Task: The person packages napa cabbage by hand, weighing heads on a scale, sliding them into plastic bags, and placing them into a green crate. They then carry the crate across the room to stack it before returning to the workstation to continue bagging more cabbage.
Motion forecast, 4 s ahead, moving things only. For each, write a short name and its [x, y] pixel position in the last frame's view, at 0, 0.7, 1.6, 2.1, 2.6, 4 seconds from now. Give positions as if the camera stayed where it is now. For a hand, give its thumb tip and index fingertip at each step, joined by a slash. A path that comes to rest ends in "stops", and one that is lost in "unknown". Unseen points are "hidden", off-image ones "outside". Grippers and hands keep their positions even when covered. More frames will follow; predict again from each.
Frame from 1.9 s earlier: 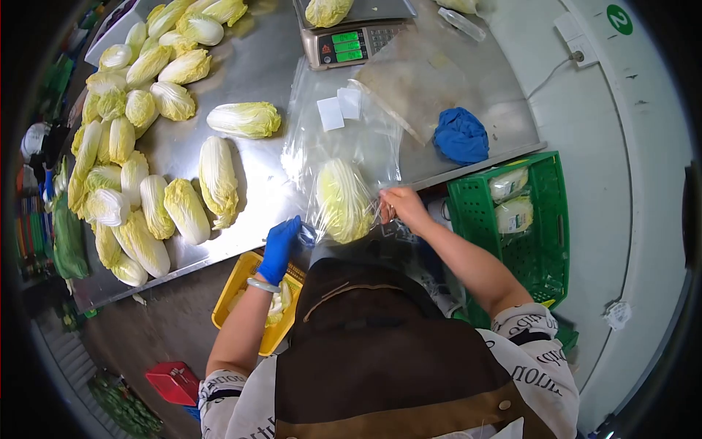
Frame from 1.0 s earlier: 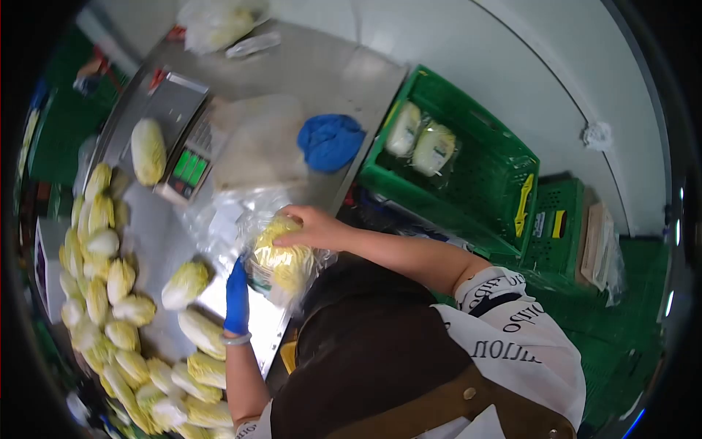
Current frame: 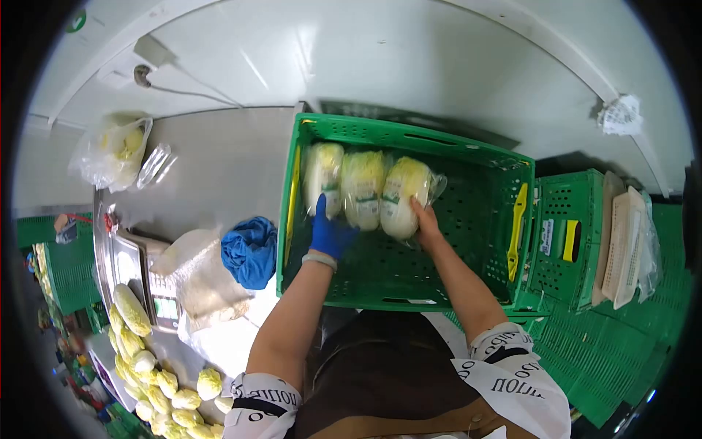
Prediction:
napa cabbage: [132, 311] [132, 311] [136, 315] [220, 359] [219, 351] [252, 348]
translucent plastic wrapping sheet: [206, 274] [206, 274] [227, 339] [223, 347] [217, 340] [257, 338]
left hand: [323, 198]/[342, 192] [226, 324]/[230, 321] [231, 378]/[224, 370] [218, 382]/[218, 369] [220, 367]/[205, 364] [236, 388]/[232, 384]
right hand: [416, 197]/[414, 193] [238, 308]/[227, 304] [133, 330]/[126, 297] [217, 360]/[198, 342] [208, 358]/[210, 337] [237, 347]/[243, 344]

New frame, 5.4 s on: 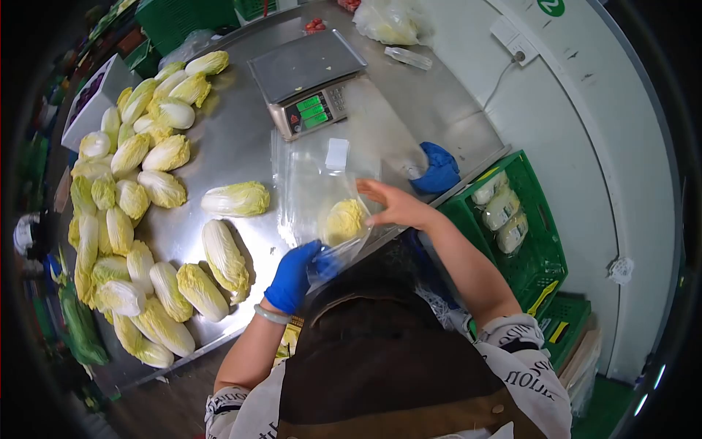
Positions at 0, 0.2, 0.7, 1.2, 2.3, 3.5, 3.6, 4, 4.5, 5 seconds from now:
napa cabbage: [343, 223] [339, 224] [348, 252] [344, 251] [346, 260] [545, 251] [543, 260] [513, 255] [520, 253] [520, 253]
translucent plastic wrapping sheet: [384, 130] [384, 130] [384, 130] [384, 130] [384, 130] [384, 130] [384, 130] [384, 130] [388, 128] [324, 192]
clear plastic bag: [340, 233] [336, 232] [351, 275] [351, 274] [347, 265] [543, 250] [541, 259] [513, 255] [520, 253] [520, 253]
left hand: [314, 242]/[328, 249] [303, 248]/[321, 250] [337, 320]/[349, 316] [338, 321]/[346, 317] [319, 282]/[322, 291] [486, 244]/[484, 227] [463, 238]/[462, 235] [398, 182]/[406, 184] [383, 202]/[394, 199] [210, 290]/[191, 295]
right hand: [367, 212]/[361, 195] [368, 211]/[369, 203] [387, 309]/[382, 303] [446, 321]/[446, 317] [380, 251]/[385, 255] [542, 255]/[549, 255] [540, 260]/[549, 263] [523, 257]/[513, 264] [427, 186]/[416, 176] [320, 253]/[303, 235]

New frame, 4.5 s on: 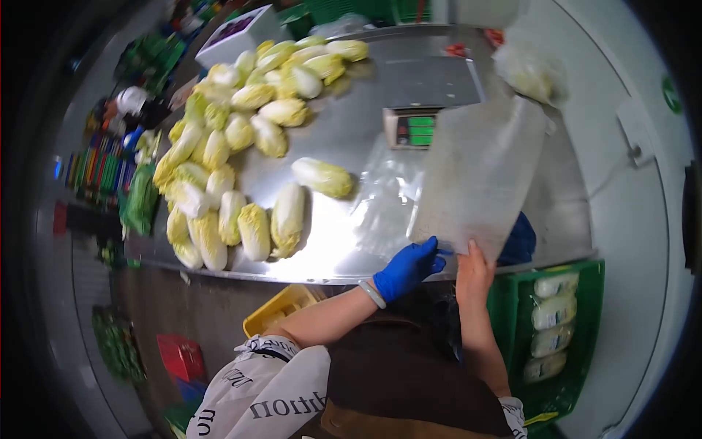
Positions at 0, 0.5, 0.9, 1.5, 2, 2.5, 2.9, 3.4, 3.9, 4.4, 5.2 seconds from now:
napa cabbage: [254, 232] [253, 226] [263, 209] [432, 84] [432, 90] [410, 189] [409, 206] [418, 215] [449, 291] [439, 250] [403, 239]
large napa cabbage: [189, 198] [189, 198] [189, 198] [186, 189] [310, 93] [407, 75] stops
translucent plastic wrapping sheet: [480, 176] [398, 208] [400, 204] [400, 204] [400, 204] [400, 204] [400, 204] [418, 212] [445, 285] [436, 255] [402, 256]
clear plastic bag: hidden hidden hidden hidden hidden hidden hidden hidden [411, 200] [452, 208] [385, 245]
left hand: [430, 241]/[442, 243] [261, 234]/[245, 229] [244, 211]/[261, 204] [195, 192]/[177, 198] [288, 103]/[298, 102] [407, 88]/[390, 70] [338, 204]/[346, 204] [406, 232]/[399, 201] [401, 227]/[400, 226] [452, 254]/[457, 247] [370, 237]/[376, 251]
right hand: [478, 247]/[474, 232] [358, 255]/[353, 232] [270, 204]/[241, 201] [429, 96]/[444, 72] [425, 94]/[442, 73] [410, 204]/[430, 174] [441, 198]/[450, 189] [415, 211]/[433, 205] [458, 274]/[452, 266] [455, 241]/[443, 242] [377, 255]/[389, 240]

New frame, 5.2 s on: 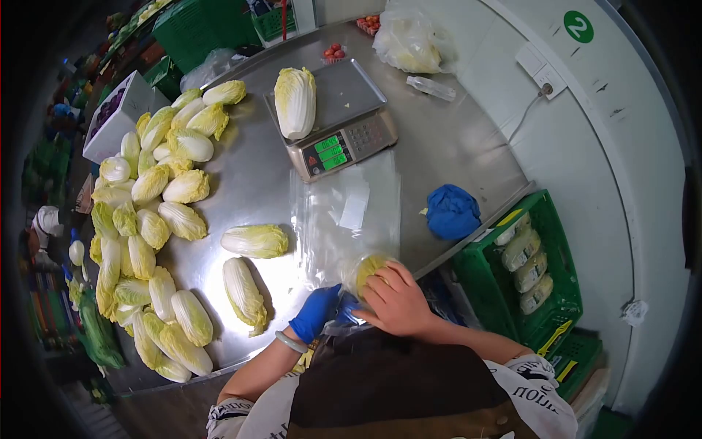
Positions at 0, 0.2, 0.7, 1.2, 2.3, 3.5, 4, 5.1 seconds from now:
napa cabbage: [373, 277] [352, 272] [353, 270] [361, 285] [359, 285] [361, 297] [337, 264] [345, 87]
large napa cabbage: [295, 102] [295, 102] [295, 102] [295, 102] [295, 102] [295, 102] [295, 102] [265, 129]
translucent plastic wrapping sheet: [375, 288] [425, 240] [383, 191] stops
clear plastic bag: [360, 291] [351, 279] [349, 277] [368, 305] [367, 303] [361, 299] [338, 262] [342, 89]
left hand: [339, 286]/[351, 296] [327, 279]/[344, 291] [312, 274]/[330, 283] [346, 338]/[358, 337] [352, 356]/[358, 347] [342, 313]/[335, 317] [314, 265]/[319, 249] [247, 149]/[261, 143]
right hand: [362, 308]/[366, 291] [423, 301]/[434, 290] [386, 267]/[385, 256] [418, 314]/[411, 308] [452, 347]/[450, 343] [386, 326]/[380, 319] [371, 237]/[364, 237] [380, 106]/[399, 82]

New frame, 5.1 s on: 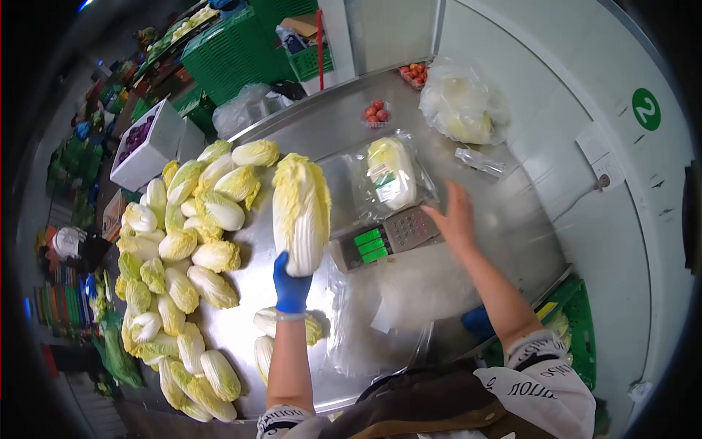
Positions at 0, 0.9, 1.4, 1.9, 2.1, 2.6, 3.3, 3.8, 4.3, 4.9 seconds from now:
large napa cabbage: [301, 214] [307, 360] [274, 435] outside outside outside outside outside outside [319, 427]
left hand: [281, 254]/[297, 240] [289, 419]/[297, 387] outside outside outside outside outside outside outside outside
right hand: [430, 209]/[453, 181] [308, 426]/[305, 375] outside/[272, 426] outside outside outside outside outside outside [296, 424]/[282, 421]

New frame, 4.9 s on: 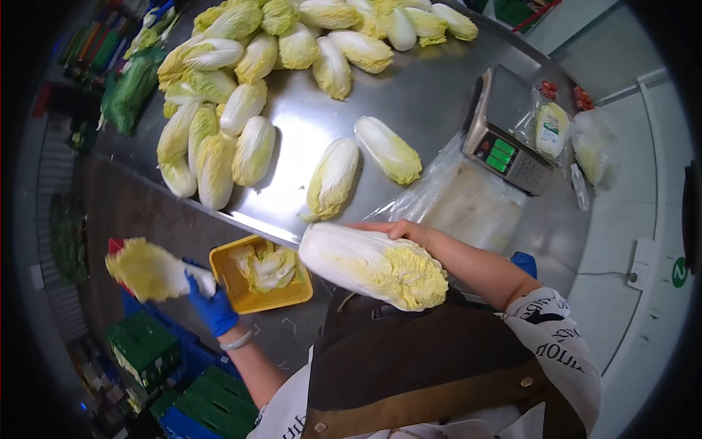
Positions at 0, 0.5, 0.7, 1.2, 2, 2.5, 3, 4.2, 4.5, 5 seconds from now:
napa cabbage: [551, 130] [551, 130] [551, 130] [556, 120] [553, 361] [484, 406] [489, 398] stops
large napa cabbage: [373, 266] [494, 150] [503, 139] [511, 116] [511, 116] [511, 116] [511, 116] [511, 116] [451, 241] [496, 314]
translucent plastic wrapping sheet: [474, 214] [474, 214] [474, 214] [474, 214] [474, 214] [474, 214] [474, 214] [464, 228] [457, 230] [486, 303]
clear plastic bag: [547, 130] [547, 130] [547, 130] [554, 121] [552, 361] [482, 406] [489, 398] stops
cabbage leaf: [157, 272] [192, 271] [225, 255] hidden hidden hidden hidden hidden hidden hidden
left hand: [200, 278]/[191, 265] [204, 277]/[208, 273] [210, 256]/[211, 251] [365, 196]/[367, 185] [424, 223]/[427, 220] [422, 208]/[423, 208] [421, 199]/[424, 195] [436, 220]/[438, 209] [451, 225]/[447, 212] [419, 253]/[426, 249]
right hand: [394, 237]/[343, 231] [522, 151]/[505, 128] [531, 137]/[517, 119] [545, 125]/[568, 118] [546, 368]/[548, 373] [474, 402]/[479, 410] [553, 311]/[563, 308] [498, 244]/[512, 235] [474, 230]/[476, 226] [512, 302]/[499, 293]

